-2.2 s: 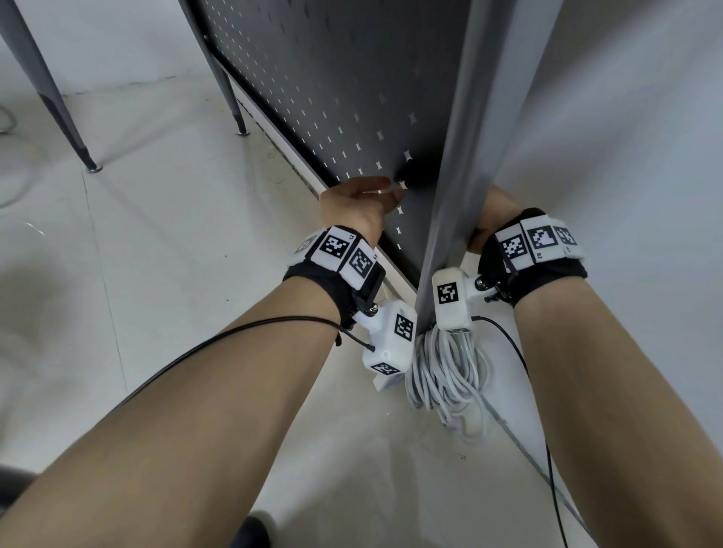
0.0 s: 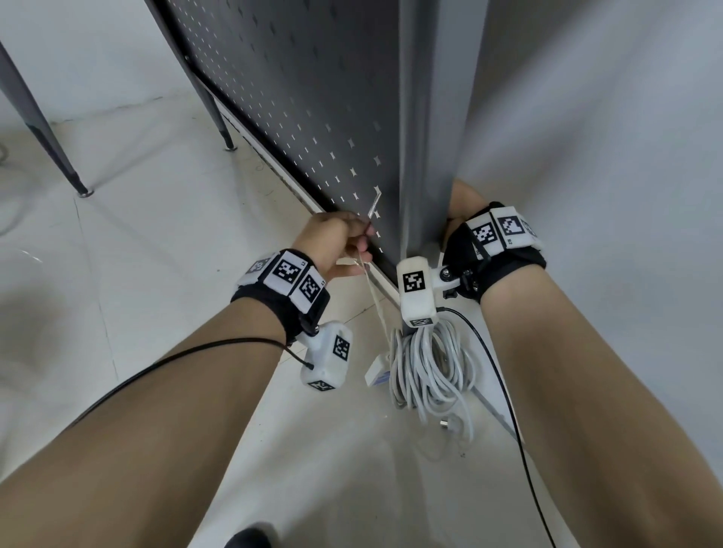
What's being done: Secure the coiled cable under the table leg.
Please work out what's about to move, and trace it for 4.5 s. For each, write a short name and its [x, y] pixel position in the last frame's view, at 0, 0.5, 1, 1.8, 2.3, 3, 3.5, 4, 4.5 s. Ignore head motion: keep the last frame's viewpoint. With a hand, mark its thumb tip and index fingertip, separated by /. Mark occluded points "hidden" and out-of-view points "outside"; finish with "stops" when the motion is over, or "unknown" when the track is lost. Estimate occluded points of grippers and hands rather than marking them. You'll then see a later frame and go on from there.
coiled white power cable: [430, 371] [430, 371] [408, 364] [391, 351] [405, 359] [401, 355] [409, 358] [402, 353] [416, 358]
thin white tie string: [365, 249] [382, 247] [375, 234] [370, 209] [377, 229] [372, 211] [375, 218] [380, 224] [384, 206]
left hand: [361, 228]/[372, 234] [386, 294]/[395, 274] [380, 271]/[389, 275] [368, 214]/[375, 214] [373, 200]/[382, 206] [368, 231]/[380, 231] [357, 243]/[374, 235] [375, 304]/[379, 323] [397, 311]/[402, 325]

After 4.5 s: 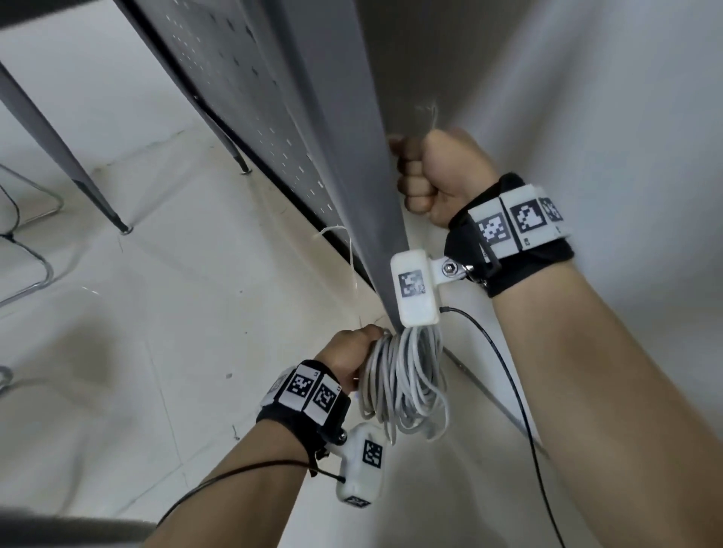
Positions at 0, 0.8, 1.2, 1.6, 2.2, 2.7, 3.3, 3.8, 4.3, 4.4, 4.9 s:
coiled white power cable: [403, 380] [399, 375] [393, 380] [421, 380] [421, 382] [410, 395] [436, 398] [441, 389] [454, 383] [461, 386] [470, 382]
thin white tie string: [350, 246] [435, 226] [428, 224] [428, 226] [425, 237] [429, 243] [431, 244] [441, 250] [419, 217] [421, 204] [414, 183]
left hand: [385, 334]/[390, 347] [361, 292]/[385, 316] [358, 310]/[369, 319] [401, 340]/[392, 342] [399, 322]/[386, 327] [353, 239]/[356, 259] [424, 265]/[434, 238] [436, 262]/[452, 275] [414, 234]/[440, 242] [413, 226]/[438, 232] [402, 210]/[424, 210]
right hand: [402, 159]/[399, 148] [399, 160]/[404, 152] [403, 165]/[415, 148] [410, 168]/[421, 147] [414, 172]/[423, 153] [415, 170]/[430, 159] [438, 193]/[453, 180] [438, 196]/[459, 186] [431, 186]/[440, 180] [431, 190]/[440, 184] [434, 196]/[444, 194]

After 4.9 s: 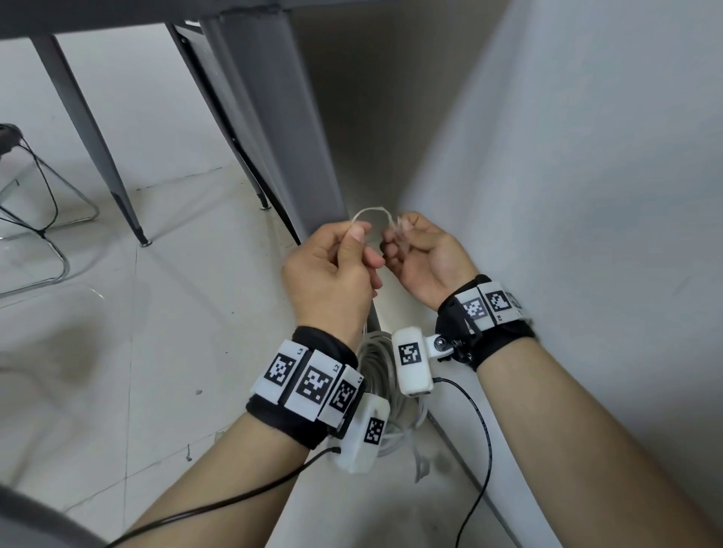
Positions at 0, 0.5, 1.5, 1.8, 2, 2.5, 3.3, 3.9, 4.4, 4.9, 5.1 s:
coiled white power cable: [387, 390] [385, 397] [369, 401] [368, 400] [367, 400] [367, 400] [367, 399] [365, 398] stops
thin white tie string: [371, 210] [379, 195] [377, 237] [374, 237] [370, 236] [376, 238] [366, 235] [360, 251] [361, 260] stops
left hand: [352, 228]/[370, 230] [359, 210]/[383, 215] [379, 233]/[380, 259] [377, 232]/[386, 255] [373, 232]/[374, 266] [366, 235]/[378, 245] [362, 235]/[353, 244] [370, 250]/[368, 231] [358, 270]/[364, 262] [362, 256]/[353, 261] [363, 256]/[352, 251]
right hand: [396, 228]/[400, 225] [388, 241]/[391, 243] [381, 228]/[371, 233] [379, 238]/[363, 239] [379, 236]/[365, 241] [382, 240]/[379, 239] [356, 248]/[359, 245] [361, 245]/[361, 244] [360, 249]/[367, 253] [360, 250]/[364, 255] [357, 250]/[361, 254]

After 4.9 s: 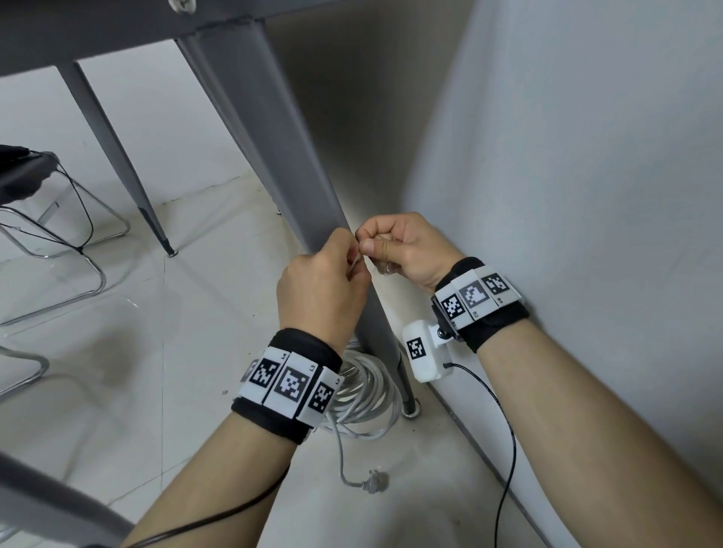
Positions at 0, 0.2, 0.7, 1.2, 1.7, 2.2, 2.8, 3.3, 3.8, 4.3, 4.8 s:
coiled white power cable: [364, 393] [362, 392] [363, 390] [360, 389] [356, 386] [353, 386] [351, 386] [348, 384] [346, 381] stops
thin white tie string: [357, 258] [354, 257] [364, 254] [358, 254] [353, 263] [362, 261] [363, 261] [364, 265] [366, 269] [367, 280] [369, 286]
left hand: [358, 251]/[350, 257] [359, 251]/[347, 247] [348, 248]/[357, 246] [335, 259]/[341, 264] [326, 267]/[328, 271] [330, 266]/[331, 273] [332, 267]/[334, 271] [344, 260]/[336, 261] [346, 258]/[345, 261] [352, 254]/[347, 259] [354, 250]/[348, 255]
right hand: [358, 246]/[361, 251] [355, 246]/[358, 250] [358, 243]/[364, 247] [356, 242]/[370, 244] [356, 239]/[370, 240] [362, 231]/[374, 237] [361, 219]/[373, 224] [362, 222]/[365, 215] [365, 232]/[366, 229] [359, 278]/[366, 260] [359, 267]/[367, 264]

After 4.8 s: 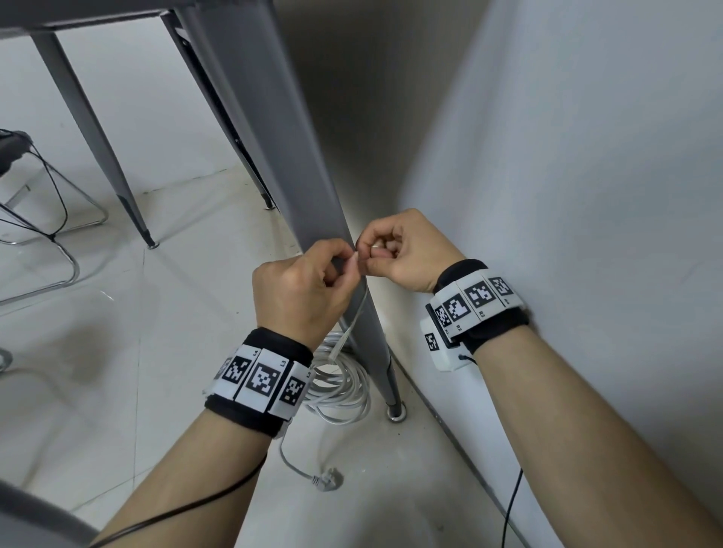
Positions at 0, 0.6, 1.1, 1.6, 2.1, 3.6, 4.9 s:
coiled white power cable: [337, 384] [325, 384] [332, 380] [340, 403] [385, 399] [363, 415] [354, 414]
thin white tie string: [365, 288] [363, 293] [366, 295] [365, 292] [360, 235] [364, 261] [371, 227]
left hand: [352, 249]/[345, 254] [290, 239]/[296, 272] [323, 368]/[337, 322] [359, 382]/[335, 371] [384, 346]/[365, 363] [345, 316]/[329, 335] [370, 233]/[361, 233]
right hand: [355, 267]/[364, 264] [359, 249]/[368, 249] [359, 245]/[365, 245] [355, 235]/[362, 235] [359, 213]/[367, 212] [365, 221]/[373, 220] [372, 225]/[373, 219]

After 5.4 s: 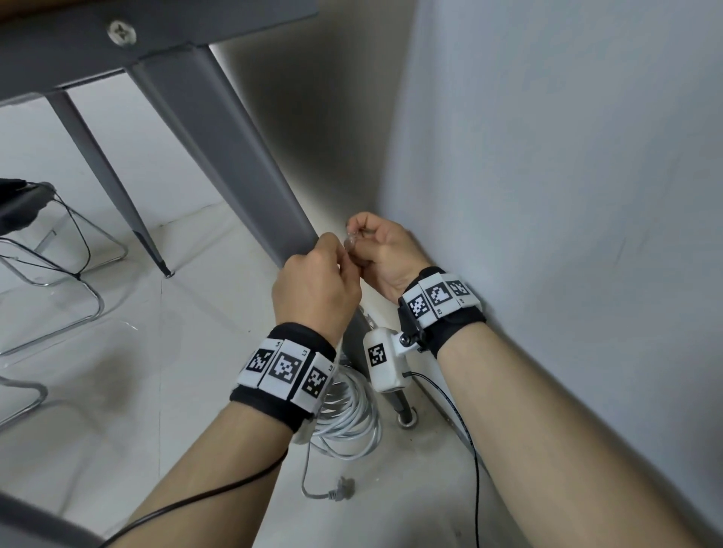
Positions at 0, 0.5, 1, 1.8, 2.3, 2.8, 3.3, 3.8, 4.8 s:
thin white tie string: [348, 246] [351, 253] [349, 248] [350, 279] [351, 249] [362, 240] [359, 245] [367, 249] [369, 258]
left hand: [345, 251]/[341, 260] [346, 256]/[343, 264] [347, 257]/[344, 263] [332, 263]/[330, 276] [343, 259]/[342, 274] [348, 240]/[349, 244] [346, 241]/[346, 240] [354, 238]/[355, 245] [349, 233]/[360, 253]
right hand: [344, 250]/[350, 238] [359, 255]/[353, 239] [357, 248]/[360, 233] [349, 246]/[349, 230] [357, 236]/[357, 224] [367, 236]/[364, 226] [353, 236]/[359, 224] [367, 235]/[381, 225] [356, 234]/[351, 249]

